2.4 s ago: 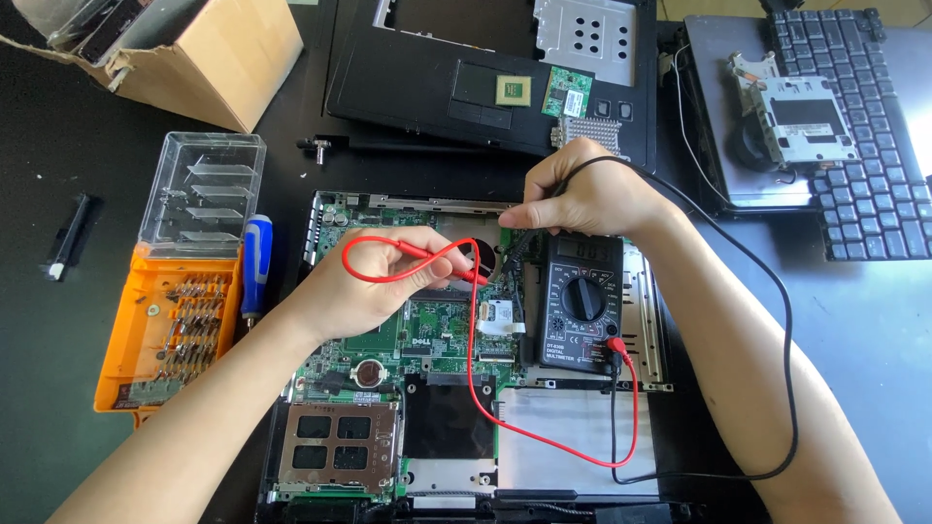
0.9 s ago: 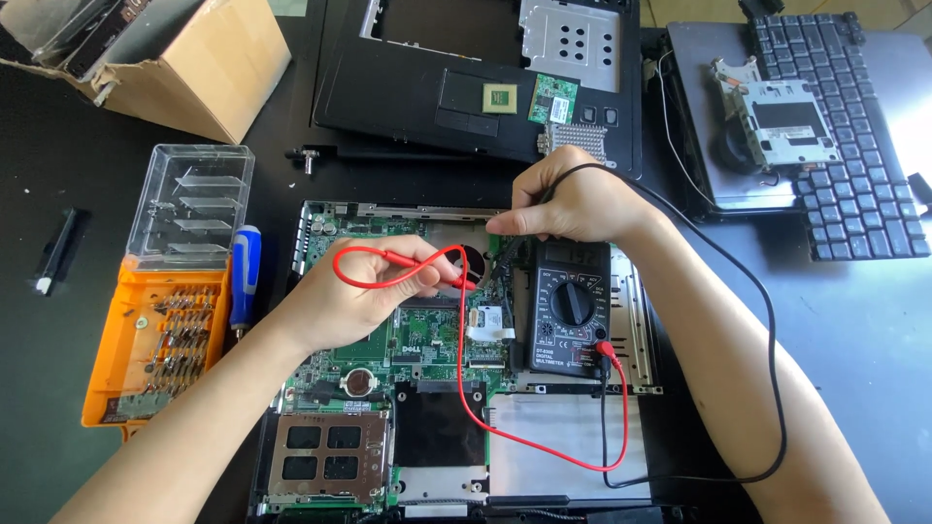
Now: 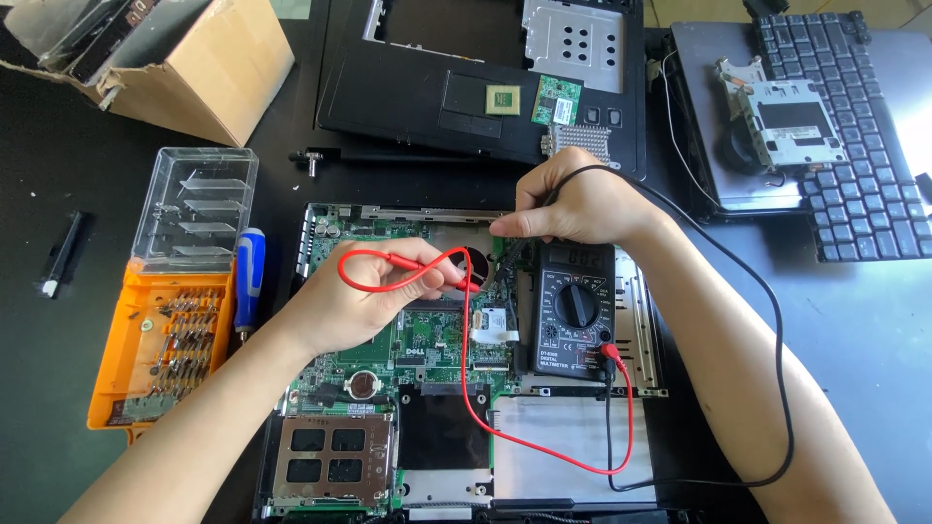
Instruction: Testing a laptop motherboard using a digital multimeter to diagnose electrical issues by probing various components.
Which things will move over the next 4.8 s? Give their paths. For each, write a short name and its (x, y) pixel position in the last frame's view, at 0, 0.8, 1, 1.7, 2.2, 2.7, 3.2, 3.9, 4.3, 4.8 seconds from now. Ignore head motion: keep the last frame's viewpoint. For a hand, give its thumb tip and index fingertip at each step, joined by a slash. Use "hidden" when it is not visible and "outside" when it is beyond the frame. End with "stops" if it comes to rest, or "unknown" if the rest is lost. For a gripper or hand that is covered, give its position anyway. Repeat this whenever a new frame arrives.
red test probe with lead: (435, 274) (435, 275) (435, 276) (433, 276) (423, 258) (429, 272) (439, 278) (435, 277) stops
black test probe with lead: (521, 237) (522, 237) (521, 238) (521, 238) (526, 203) (517, 223) (517, 229) stops
left hand: (445, 276)/(463, 282) (446, 274)/(462, 283) (446, 278)/(461, 283) (446, 275)/(460, 283) (422, 255)/(443, 255) (436, 271)/(455, 276) (444, 277)/(459, 275) (439, 276)/(459, 276) (438, 284)/(456, 275) (436, 276)/(456, 275)
right hand: (493, 227)/(519, 231) (492, 229)/(522, 233) (491, 231)/(521, 234) (493, 230)/(519, 233) (522, 205)/(517, 198) (504, 198)/(511, 224) (504, 204)/(510, 223) stops

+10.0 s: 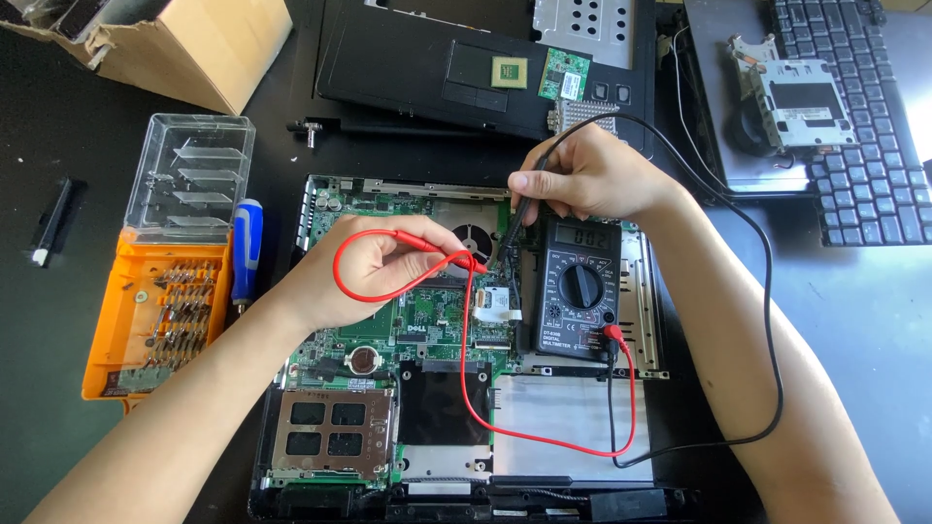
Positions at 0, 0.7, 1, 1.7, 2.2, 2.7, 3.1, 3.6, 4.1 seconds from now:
right hand: (505, 186)/(515, 201) (506, 191)/(515, 201) (502, 190)/(514, 201) (512, 194)/(508, 212) (514, 213)/(504, 218) stops

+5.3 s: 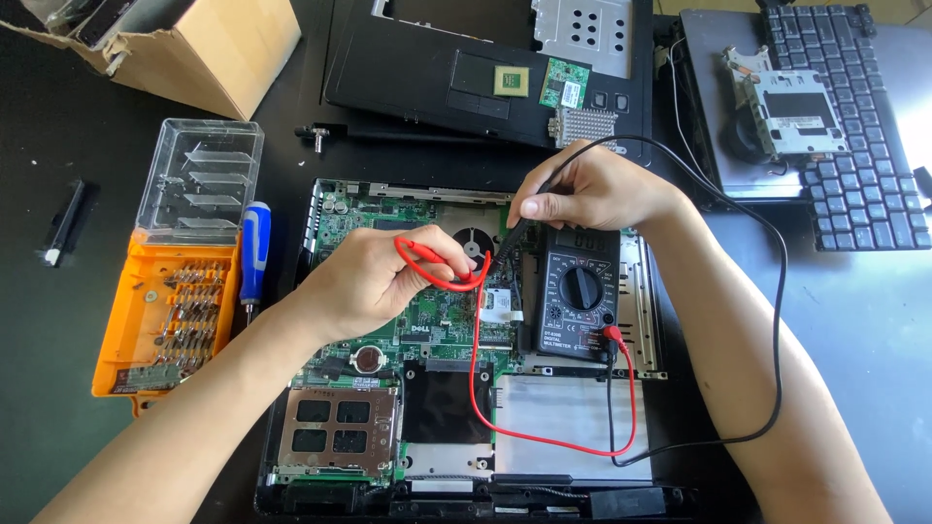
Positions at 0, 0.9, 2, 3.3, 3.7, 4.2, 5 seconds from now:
red test probe with lead: (441, 262) (400, 252) (402, 267) outside outside (365, 327) (378, 321)
black test probe with lead: (523, 223) (535, 225) (480, 284) (416, 381) (524, 313) (476, 399) (484, 376)
left hand: (453, 257)/(468, 271) (418, 250)/(422, 257) (415, 272)/(422, 271) outside outside (372, 328)/(416, 338) (390, 331)/(396, 331)
right hand: (512, 209)/(510, 221) (508, 260)/(504, 232) (455, 296)/(483, 293) (451, 397)/(432, 411) (535, 290)/(528, 285) (441, 398)/(433, 386) (457, 346)/(487, 373)

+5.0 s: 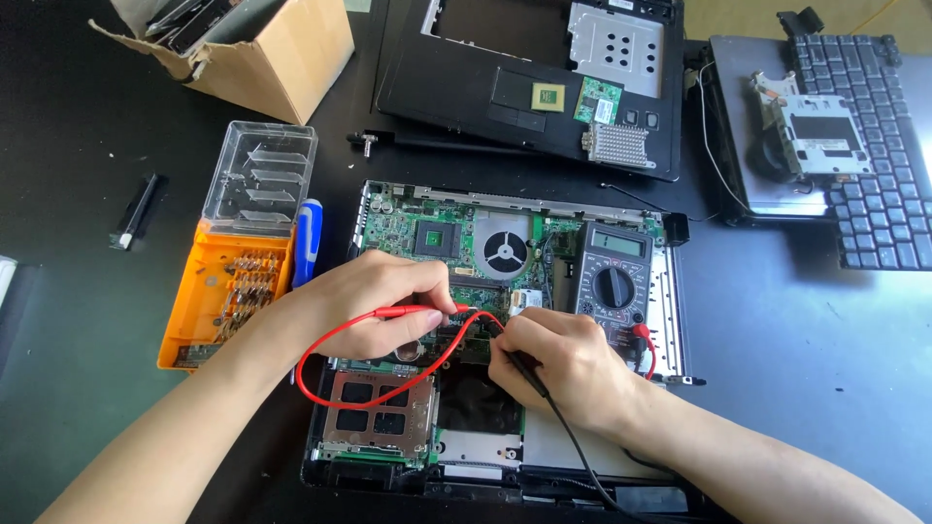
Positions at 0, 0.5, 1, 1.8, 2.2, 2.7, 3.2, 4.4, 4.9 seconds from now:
red test probe with lead: (422, 310) (423, 312) (423, 313) (422, 324) (427, 331) (419, 322) stops
left hand: (434, 321)/(438, 321) (435, 324)/(434, 327) (434, 320)/(443, 332) (432, 337)/(441, 334) (446, 342)/(443, 333) (440, 329)/(454, 314) stops
right hand: (496, 336)/(525, 362) (498, 339)/(518, 357) (502, 341)/(514, 359) (495, 342)/(510, 355) (495, 336)/(514, 347) stops

